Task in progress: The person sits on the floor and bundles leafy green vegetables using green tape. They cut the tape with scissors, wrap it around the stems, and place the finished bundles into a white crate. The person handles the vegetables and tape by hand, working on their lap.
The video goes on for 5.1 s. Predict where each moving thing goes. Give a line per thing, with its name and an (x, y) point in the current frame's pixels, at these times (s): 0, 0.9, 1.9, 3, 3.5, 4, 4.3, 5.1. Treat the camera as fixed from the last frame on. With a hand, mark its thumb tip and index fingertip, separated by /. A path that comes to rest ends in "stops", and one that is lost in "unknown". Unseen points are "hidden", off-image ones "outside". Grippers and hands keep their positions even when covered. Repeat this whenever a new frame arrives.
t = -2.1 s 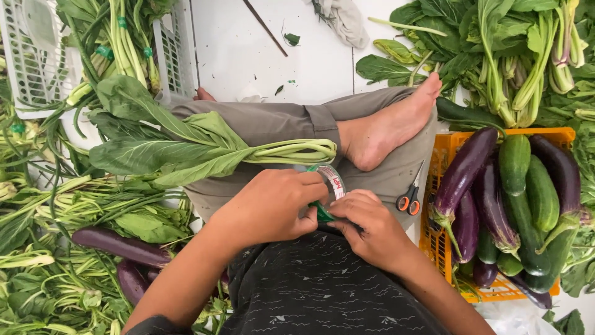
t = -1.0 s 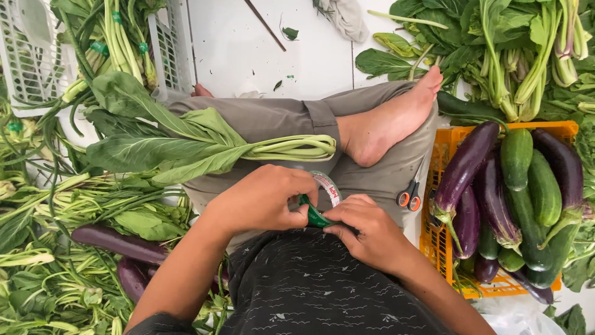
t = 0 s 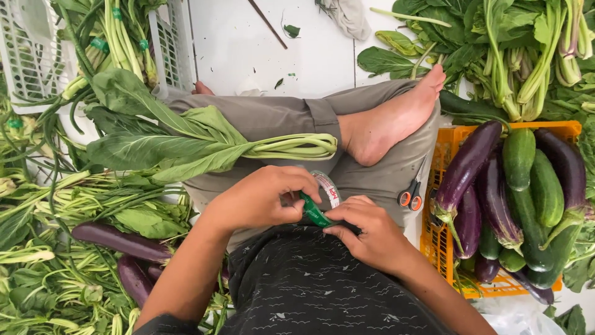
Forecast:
green tape roll: (320, 198) (317, 202) (329, 189) (331, 185) stops
left hand: (301, 203)/(315, 200) (299, 207)/(315, 201) (310, 192)/(308, 184) (316, 191)/(315, 180) (315, 190)/(315, 175) (314, 194)/(318, 179) (310, 191)/(313, 186) (311, 189)/(312, 185)
right hand: (328, 228)/(326, 219) (326, 232)/(324, 223) (335, 220)/(331, 211) (329, 214)/(329, 205) stops

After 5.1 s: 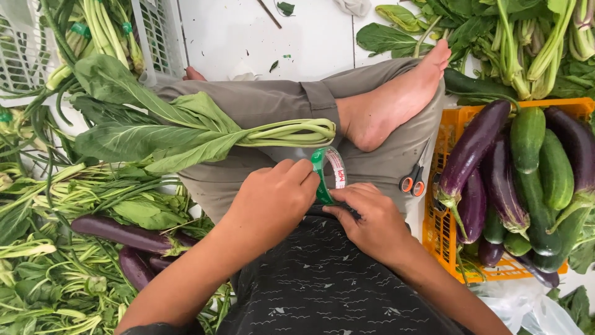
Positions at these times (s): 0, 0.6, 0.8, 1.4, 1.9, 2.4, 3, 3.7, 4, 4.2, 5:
green tape roll: (328, 175) (327, 176) (324, 179) (323, 178) (325, 176) (344, 163) (378, 138) (397, 122) (390, 124) (387, 129) (382, 132)
left hand: (307, 181)/(308, 176) (314, 178)/(309, 168) (308, 179)/(302, 177) (306, 189)/(310, 176) (314, 180)/(311, 176) (334, 169)/(332, 162) (375, 108)/(385, 99) (411, 89)/(412, 77) (408, 96)/(407, 81) (413, 102)/(420, 83) (405, 100)/(395, 94)
right hand: (330, 206)/(328, 196) (331, 207)/(329, 199) (330, 210)/(328, 202) (332, 210)/(329, 202) (331, 208)/(330, 199) (345, 196)/(345, 184) (370, 157)/(377, 155) (381, 144)/(388, 141) (378, 145)/(380, 131) (376, 155)/(384, 134) (415, 191)/(427, 166)

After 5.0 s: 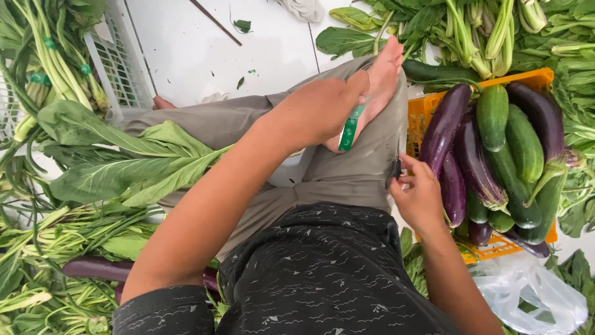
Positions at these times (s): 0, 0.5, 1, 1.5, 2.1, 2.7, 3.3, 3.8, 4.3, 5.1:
green tape roll: (349, 132) (349, 134) (349, 137) (375, 132) stops
orange and black scissors: (397, 167) (399, 141) (387, 134) (414, 160) (382, 154) (357, 153) stops
bunch of leafy greens: (165, 160) (165, 160) (165, 160) (165, 160) (165, 160) (165, 160) (165, 160) (163, 157) (191, 187) (223, 203)
strip of green tape: hidden hidden hidden (377, 123) (346, 135) (322, 161) (324, 170) (324, 155) (282, 146) (269, 136)
left hand: (360, 99)/(352, 95) (340, 140)/(354, 104) (349, 123)/(356, 104) (371, 119)/(368, 121) (335, 128)/(354, 128) (308, 152)/(329, 157) (304, 186)/(307, 162) (221, 165)/(219, 144) (234, 174)/(224, 169) (269, 198)/(269, 170)
right hand: (393, 183)/(401, 157) (412, 165)/(402, 133) (404, 149)/(386, 123) (422, 177)/(413, 154) (385, 175)/(388, 173) (354, 168)/(344, 155) (345, 160)/(343, 164) (334, 158)/(333, 160) (293, 163)/(296, 161) (288, 148)/(289, 140)

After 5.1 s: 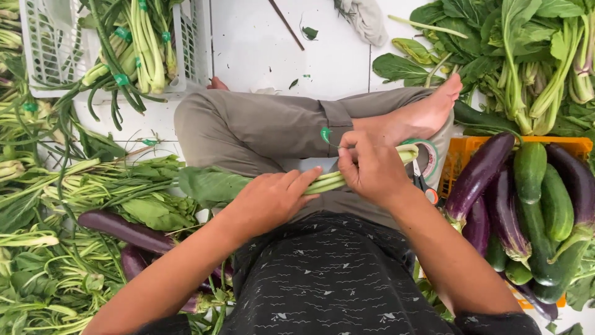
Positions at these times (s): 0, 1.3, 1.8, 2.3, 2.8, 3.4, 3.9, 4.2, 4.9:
bunch of leafy greens: (288, 186) (291, 194) (290, 194) (289, 198) (290, 204) (295, 211) (281, 193) (296, 193) (289, 180)
strip of green tape: (326, 136) (329, 175) (337, 170) (326, 176) (337, 191) (347, 213) (359, 252) (367, 257) (361, 224)
left hand: (312, 194)/(318, 168) (323, 200)/(320, 178) (323, 199)/(320, 179) (321, 200)/(319, 183) (324, 214)/(324, 192) (321, 222)/(322, 222) (331, 241)/(331, 253) (344, 244)/(339, 256) (336, 213)/(330, 226)
right hand: (341, 152)/(344, 144) (339, 192)/(333, 183) (349, 175)/(347, 170) (346, 200)/(331, 185) (346, 188)/(342, 172) (351, 196)/(350, 201) (353, 237)/(358, 246) (358, 242)/(356, 247) (360, 243)/(351, 225)

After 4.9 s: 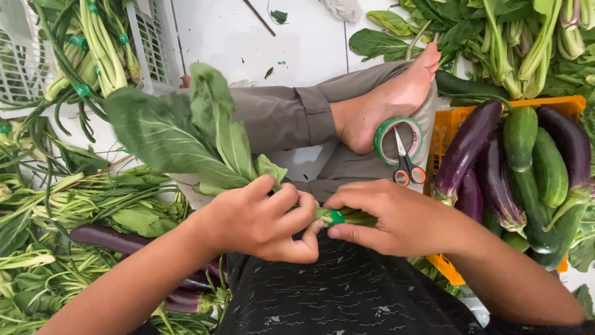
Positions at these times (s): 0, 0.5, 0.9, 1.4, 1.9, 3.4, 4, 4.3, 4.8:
bunch of leafy greens: (251, 181) (280, 149) (329, 101) (310, 107) (292, 115) outside stops
strip of green tape: (335, 218) (336, 175) (348, 153) (306, 138) (290, 136) (84, 8) stops
single leafy green stalk: (495, 37) (495, 37) (495, 37) (495, 37) (495, 37) (495, 37) (499, 23) (503, 14) outside
left hand: (311, 208)/(305, 222) (307, 153)/(325, 152) (223, 95)/(178, 66) (303, 147)/(303, 133) (293, 141)/(295, 129) (182, 63)/(159, 35) (242, 90)/(241, 83) (240, 89)/(239, 87) (244, 92)/(242, 91)
right hand: (339, 235)/(330, 217) (335, 185)/(334, 202) (349, 163)/(331, 147) (298, 166)/(305, 131) (299, 158)/(292, 123) (343, 218)/(330, 207) (489, 92)/(521, 75) (507, 85)/(519, 77) outside

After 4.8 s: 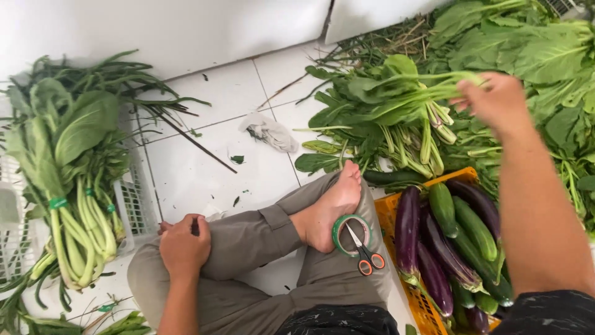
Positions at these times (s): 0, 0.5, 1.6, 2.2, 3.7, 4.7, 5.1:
orange and black scissors: (363, 252) (363, 252) (363, 252) (358, 240) (349, 277) (323, 280) (315, 279)
single leafy green stalk: (423, 95) (418, 88) (229, 273) (221, 274) (223, 285) (223, 294) (223, 294)
left hand: (200, 221)/(198, 220) (190, 217)/(186, 212) (243, 261)/(245, 258) (236, 261)/(243, 266) (244, 265)/(240, 258) (300, 287)/(295, 262) (302, 289)/(298, 275)
right hand: (464, 87)/(461, 89) (456, 61)/(444, 50) (367, 218)/(363, 209) (359, 261)/(365, 245) (344, 264)/(342, 242) (334, 296)/(327, 276) (330, 293)/(324, 273)

